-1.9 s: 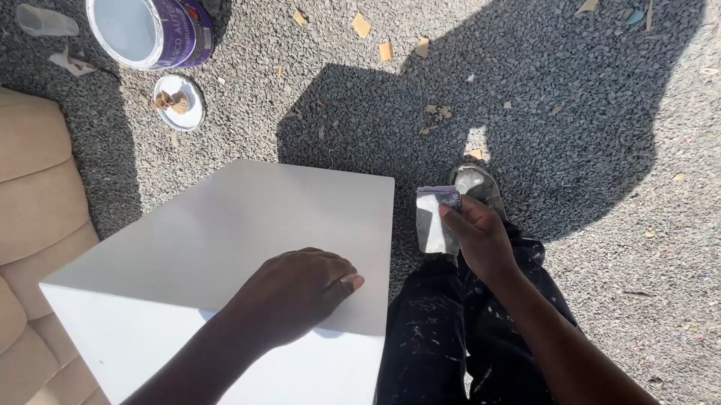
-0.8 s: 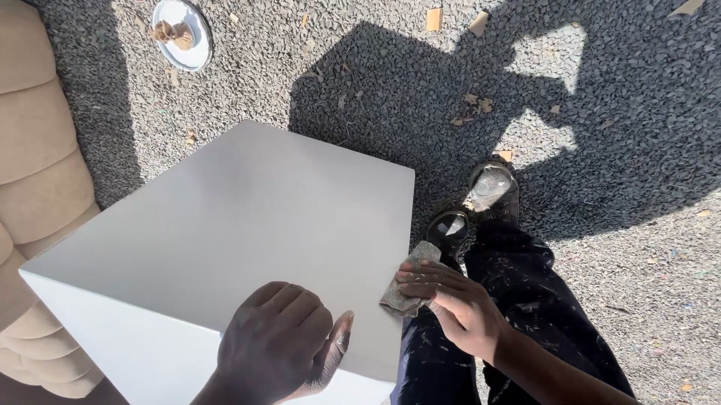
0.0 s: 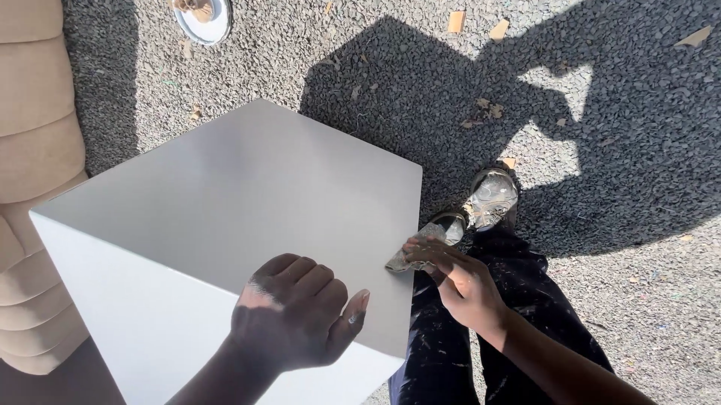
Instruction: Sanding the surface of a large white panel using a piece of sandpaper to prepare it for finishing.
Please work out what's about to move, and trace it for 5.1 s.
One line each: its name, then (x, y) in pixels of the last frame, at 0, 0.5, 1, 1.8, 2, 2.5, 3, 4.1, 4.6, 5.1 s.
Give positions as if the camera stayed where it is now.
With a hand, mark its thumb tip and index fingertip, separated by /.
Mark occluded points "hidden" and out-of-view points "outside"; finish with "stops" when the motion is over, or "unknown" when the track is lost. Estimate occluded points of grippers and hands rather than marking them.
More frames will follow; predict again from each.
folded grey and purple sandpaper: (415, 250) (458, 243) (448, 254) (469, 280) (462, 290) (358, 337) (389, 359) (322, 313) (349, 330) (222, 273)
left hand: (362, 292)/(323, 314) (351, 284)/(319, 311) (353, 284)/(330, 306) (390, 365)/(364, 367) outside/(399, 386) (275, 320)/(205, 360) (273, 330)/(199, 368) (260, 334)/(238, 313) (239, 326)/(226, 337) (223, 339)/(210, 288)
right hand: (436, 266)/(409, 255) (460, 222)/(460, 221) (435, 230)/(442, 230) (457, 272)/(474, 282) (459, 290)/(464, 288) (361, 348)/(347, 324) (409, 377)/(376, 348) (323, 337)/(335, 326) (340, 343)/(380, 363) (224, 288)/(255, 284)

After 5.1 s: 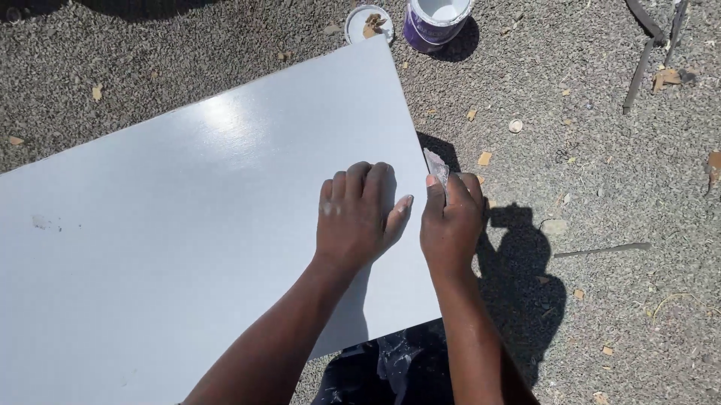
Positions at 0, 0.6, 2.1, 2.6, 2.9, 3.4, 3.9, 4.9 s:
folded grey and purple sandpaper: (437, 169) (432, 143) (410, 102) (401, 87) outside (402, 75) (395, 81) (407, 123)
left hand: (409, 201)/(382, 168) (418, 129)/(395, 80) (321, 65)/(285, 41) (323, 65)/(285, 40) (322, 64)/(286, 40) (325, 67)/(288, 41) (325, 65)/(286, 38) (326, 79)/(291, 50)
right hand: (440, 176)/(432, 191) (437, 148)/(429, 156) (388, 67)/(441, 67) (381, 46)/(437, 61) outside (394, 35)/(440, 61) (387, 43)/(436, 62) (398, 101)/(420, 77)

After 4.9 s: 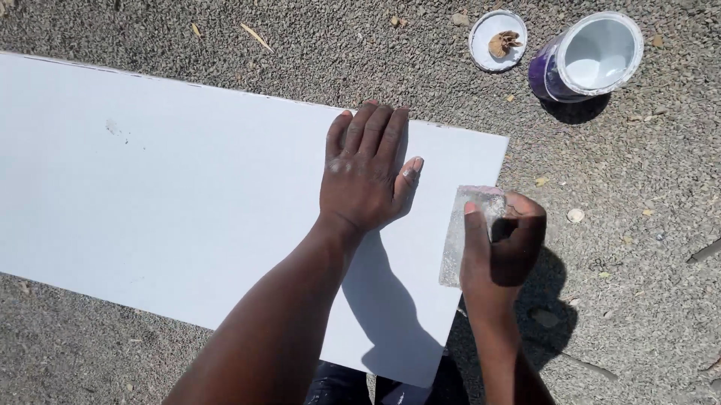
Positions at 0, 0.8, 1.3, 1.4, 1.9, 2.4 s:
folded grey and purple sandpaper: (469, 234) (416, 239) (371, 250) (305, 253) hidden hidden
left hand: (420, 163)/(404, 109) (401, 172)/(377, 138) (218, 329)/(191, 298) (191, 308)/(153, 277) unknown
right hand: (473, 211)/(508, 201) (403, 237)/(423, 215) (359, 247)/(379, 239) (290, 259)/(319, 233) (196, 308)/(213, 264) (92, 301)/(85, 241)

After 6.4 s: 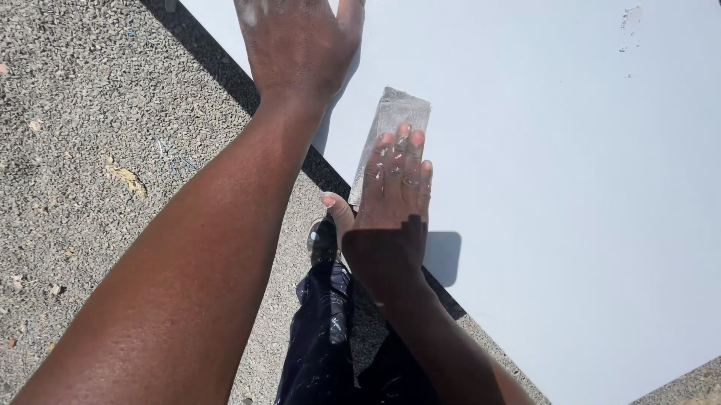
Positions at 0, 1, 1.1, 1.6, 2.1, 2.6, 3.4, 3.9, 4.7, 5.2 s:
folded grey and purple sandpaper: (391, 144) (599, 241) (598, 243) (602, 247) (574, 268) (485, 260) (619, 254) (643, 268) (611, 28) (603, 156)
right hand: (324, 193)/(385, 137) (550, 259)/(596, 239) (548, 260)/(597, 240) (560, 274)/(590, 243) (585, 290)/(590, 270) (436, 283)/(469, 235) (615, 219)/(667, 231) (662, 230)/(705, 250) outside (545, 137)/(616, 108)

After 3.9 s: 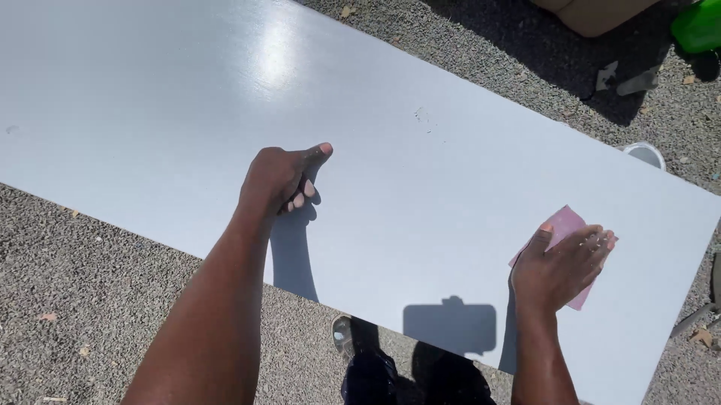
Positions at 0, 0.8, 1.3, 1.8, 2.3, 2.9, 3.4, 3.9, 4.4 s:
folded grey and purple sandpaper: (559, 256) (420, 128) (469, 198) (485, 193) (472, 161) (440, 133) (432, 133) (427, 125) (429, 170)
left hand: (320, 138)/(311, 187) (309, 123)/(311, 187) (315, 126)/(307, 185) stops
right hand: (546, 225)/(593, 221) (390, 119)/(432, 93) (425, 204)/(459, 165) (443, 215)/(455, 168) (442, 182)/(454, 134) (442, 146)/(447, 107) (449, 119)/(466, 100) (404, 164)/(425, 116) (427, 162)/(448, 136)

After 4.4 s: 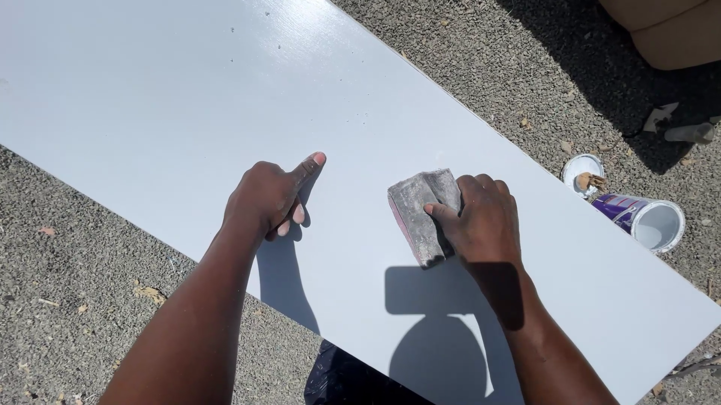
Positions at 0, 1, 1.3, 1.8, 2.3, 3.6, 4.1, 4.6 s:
folded grey and purple sandpaper: (428, 216) (460, 208) (457, 184) (526, 143) (507, 182) (497, 195) (452, 195) (420, 155)
right hand: (428, 208)/(458, 184) (456, 180)/(482, 178) (452, 157)/(476, 157) (527, 178)/(529, 132) (458, 206)/(467, 158) (444, 181)/(495, 161) (421, 209)/(439, 164) (383, 172)/(402, 128)

